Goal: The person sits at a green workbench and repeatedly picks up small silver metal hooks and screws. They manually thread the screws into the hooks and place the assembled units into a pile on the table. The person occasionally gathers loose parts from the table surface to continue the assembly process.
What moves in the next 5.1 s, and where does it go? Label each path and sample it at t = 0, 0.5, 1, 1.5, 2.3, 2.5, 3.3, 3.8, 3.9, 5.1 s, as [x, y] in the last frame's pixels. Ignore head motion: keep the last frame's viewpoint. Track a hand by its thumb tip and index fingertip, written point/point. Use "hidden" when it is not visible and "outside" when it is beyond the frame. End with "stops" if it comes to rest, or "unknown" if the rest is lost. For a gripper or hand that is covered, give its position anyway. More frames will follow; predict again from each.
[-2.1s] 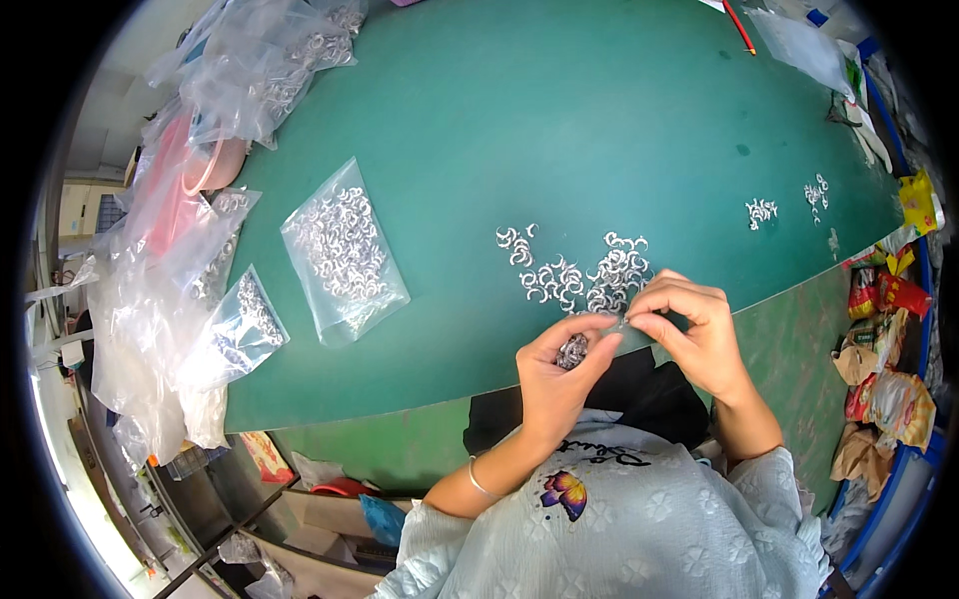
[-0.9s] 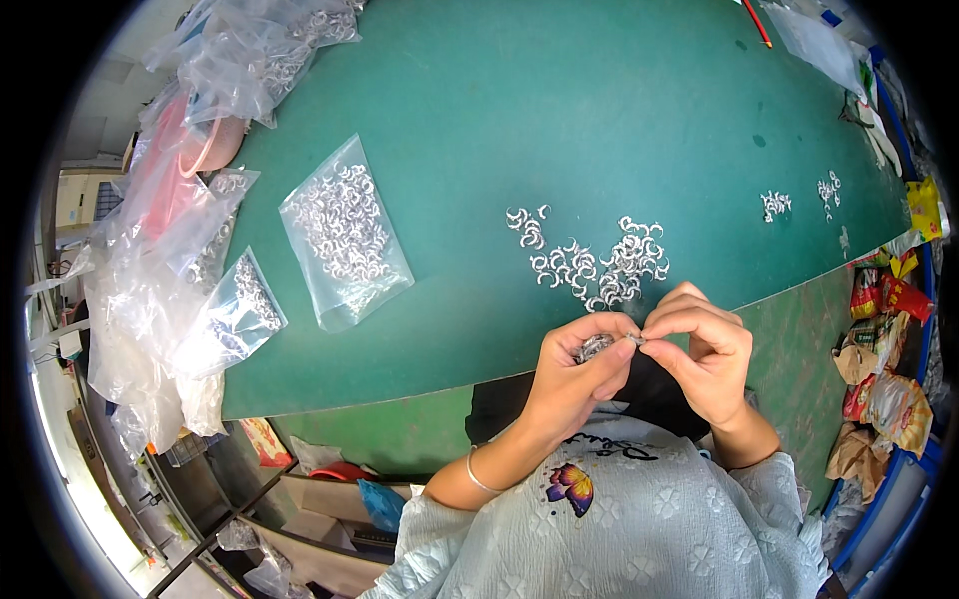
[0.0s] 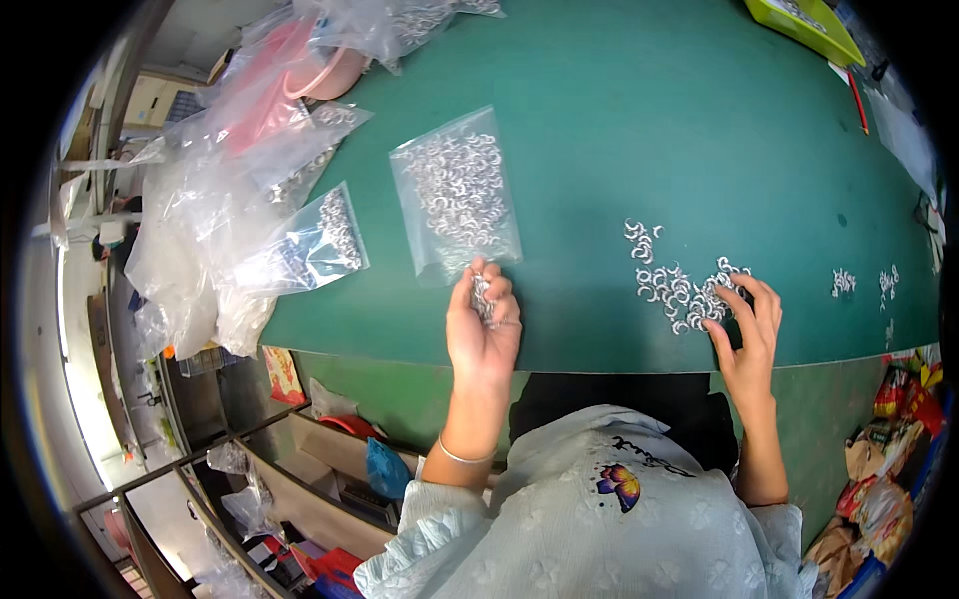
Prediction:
large clear bag of silver hooks: [457, 192] [455, 186] [454, 188] [451, 187] [431, 83] [436, 79] [477, 141] stops
handful of silver hooks: [482, 297] [442, 203] hidden hidden hidden hidden hidden hidden hidden hidden
left hand: [469, 270]/[477, 260] [402, 203]/[412, 177] [446, 225]/[418, 185] [412, 234]/[393, 235] [352, 54]/[351, 67] [363, 75]/[364, 86] [619, 315]/[623, 273] [651, 298]/[663, 276] [653, 303]/[665, 280] [705, 366]/[706, 317]
right hand: [709, 322]/[723, 293] [713, 319]/[725, 292] [638, 330]/[647, 291] [518, 203]/[532, 212] [472, 6]/[509, 28] [486, 30]/[517, 46] [724, 297]/[734, 266] [730, 291]/[736, 282] [736, 291]/[740, 283] [715, 363]/[719, 351]

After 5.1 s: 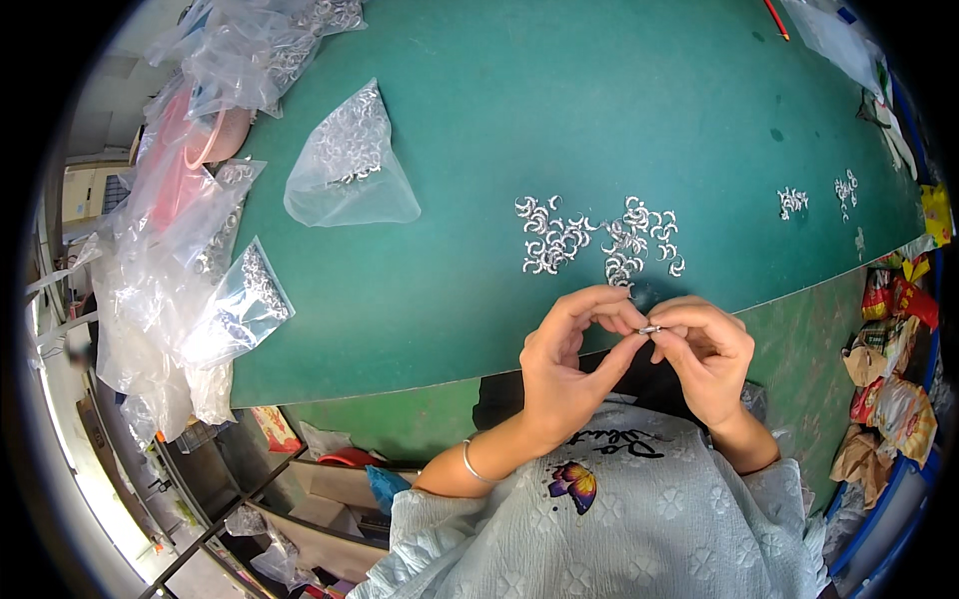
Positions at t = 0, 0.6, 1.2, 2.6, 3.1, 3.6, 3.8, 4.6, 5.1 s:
small bunch of silver hooks: hidden hidden [601, 320] [617, 337] [615, 317] [622, 334] [622, 332] [621, 327] [617, 325]
small silver hook: hidden hidden [653, 287] [653, 287] [658, 305] [661, 325] [664, 335] [658, 328] hidden
left hand: [639, 338]/[624, 286] [606, 327]/[620, 320] [632, 320]/[636, 305] [615, 335]/[623, 323] [643, 322]/[646, 302] [652, 348]/[653, 332] [653, 349]/[654, 331] [645, 339]/[651, 316] [622, 318]/[645, 309]
right hand: [653, 331]/[654, 318] [682, 283]/[693, 263] [681, 275]/[687, 262] [668, 298]/[677, 274] [668, 307]/[667, 302] [664, 325]/[667, 319] [667, 331]/[668, 322] [671, 322]/[675, 312] [678, 266]/[681, 251]

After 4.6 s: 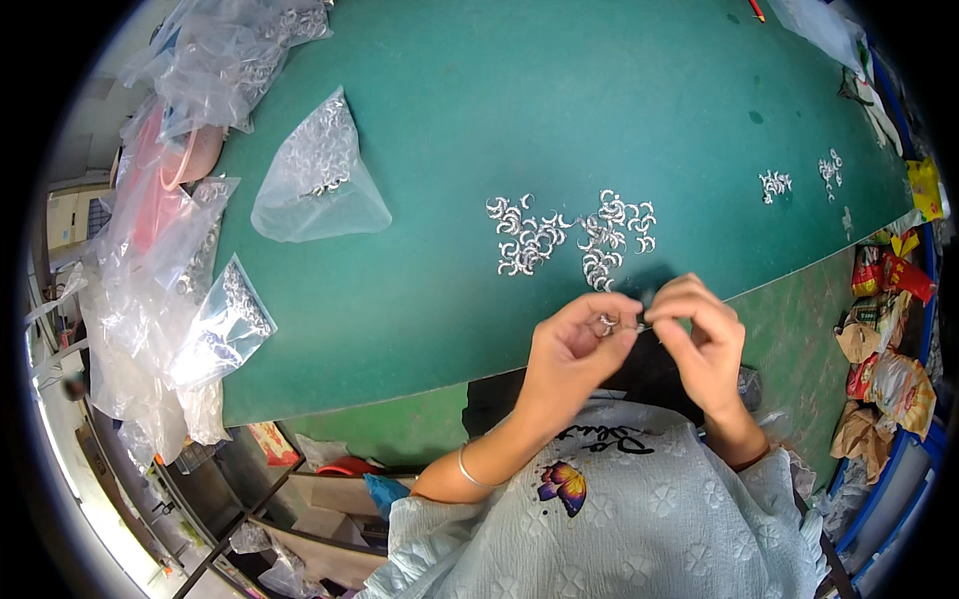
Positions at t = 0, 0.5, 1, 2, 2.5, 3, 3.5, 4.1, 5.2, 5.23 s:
small silver hook: [647, 243] [649, 250] [642, 310] hidden hidden hidden hidden hidden hidden hidden
small silver hook: hidden hidden hidden [650, 216] [647, 300] [648, 312] [667, 303] [657, 319] hidden hidden
left hand: [629, 336]/[633, 311] [604, 315]/[627, 304] [640, 328]/[636, 298] [610, 315]/[618, 302] [635, 318]/[636, 290] [631, 323]/[634, 306] [632, 332]/[629, 315] [637, 332]/[641, 306] [620, 301]/[632, 318] [618, 301]/[632, 317]
right hand: [654, 316]/[658, 306] [659, 258]/[661, 242] [651, 302]/[643, 292] [656, 222]/[659, 205] [649, 308]/[649, 289] [655, 311]/[652, 297] [669, 310]/[665, 295] [657, 324]/[660, 310] [635, 257]/[640, 232] [633, 259]/[639, 234]

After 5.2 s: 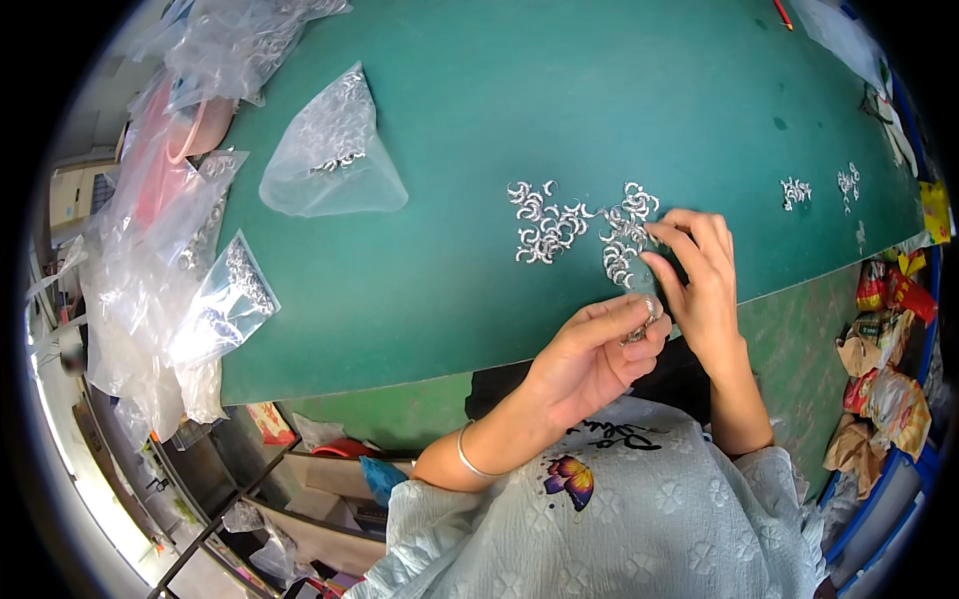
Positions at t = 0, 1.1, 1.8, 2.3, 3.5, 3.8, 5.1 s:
small bunch of silver hooks: [637, 326] [607, 318] [610, 312] [625, 327] [606, 322] stops
small silver hook: hidden [674, 252] [662, 311] hidden hidden hidden hidden
small silver hook: hidden [670, 235] [670, 235] [670, 235] [657, 316] [658, 315] hidden
left hand: [639, 296]/[652, 314] [639, 309]/[648, 304] [638, 313]/[646, 305] [625, 322]/[641, 315] [642, 322]/[648, 306] [641, 323]/[645, 313] [627, 310]/[639, 311]
right hand: [653, 254]/[660, 230] [679, 264]/[684, 238] [666, 310]/[673, 283] [694, 256]/[695, 240] [658, 320]/[665, 304] [664, 312]/[668, 303] [664, 278]/[667, 256]

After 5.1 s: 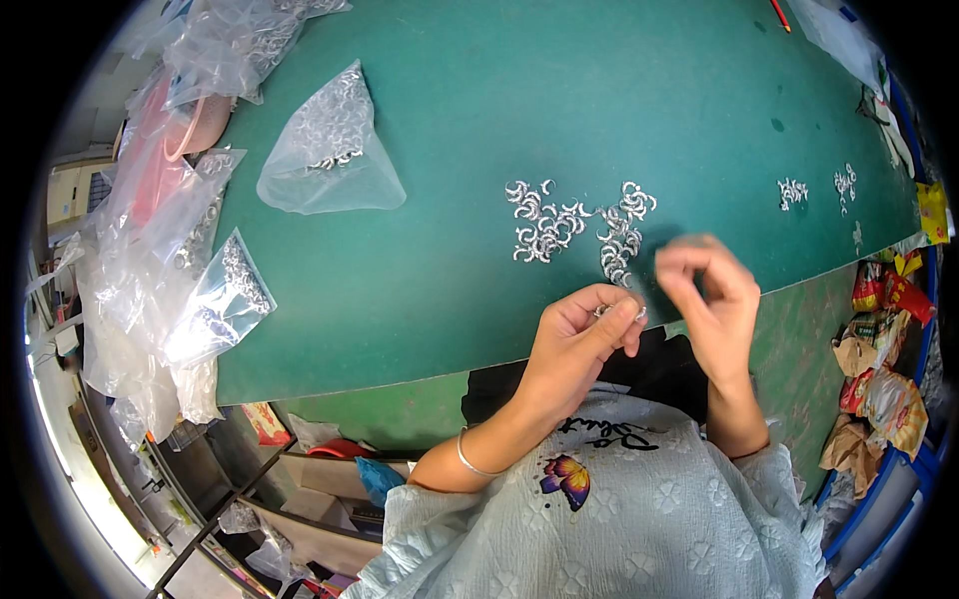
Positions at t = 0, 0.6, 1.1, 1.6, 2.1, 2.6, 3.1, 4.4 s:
small silver hook: hidden [669, 239] [656, 306] [653, 315] hidden hidden hidden hidden
small silver hook: hidden hidden hidden hidden hidden [679, 247] [649, 308] hidden
left hand: [626, 308]/[638, 310] [631, 309]/[647, 306] [635, 312]/[647, 303] [638, 322]/[644, 308] [612, 314]/[628, 315] [622, 298]/[645, 294] [642, 319]/[644, 301] [620, 301]/[638, 296]
right hand: [663, 277]/[665, 255] [671, 248]/[674, 234] [661, 309]/[660, 293] [655, 322]/[661, 305] [662, 258]/[669, 231] [685, 255]/[690, 240] [651, 316]/[653, 299] [683, 256]/[691, 241]

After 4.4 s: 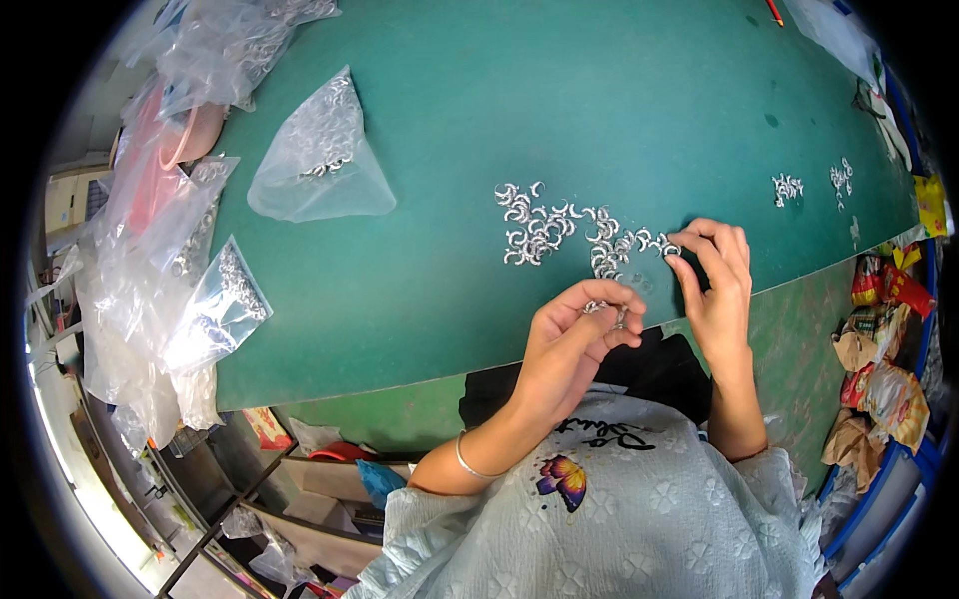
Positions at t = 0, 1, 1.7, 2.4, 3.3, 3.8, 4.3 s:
small silver hook: [671, 250] [641, 294] [641, 293] [648, 299] [662, 304] hidden hidden
small silver hook: hidden hidden hidden hidden [660, 238] [660, 238] [659, 267]
left hand: [611, 303]/[630, 297] [633, 309]/[633, 288] [631, 303]/[635, 285] [632, 312]/[634, 286] [634, 315]/[640, 298] [612, 306]/[621, 316] [623, 303]/[628, 289]
right hand: [676, 255]/[683, 240] [652, 298]/[656, 284] [647, 300]/[655, 282] [655, 303]/[663, 284] [673, 306]/[661, 292] [679, 264]/[681, 245] [664, 275]/[672, 262]

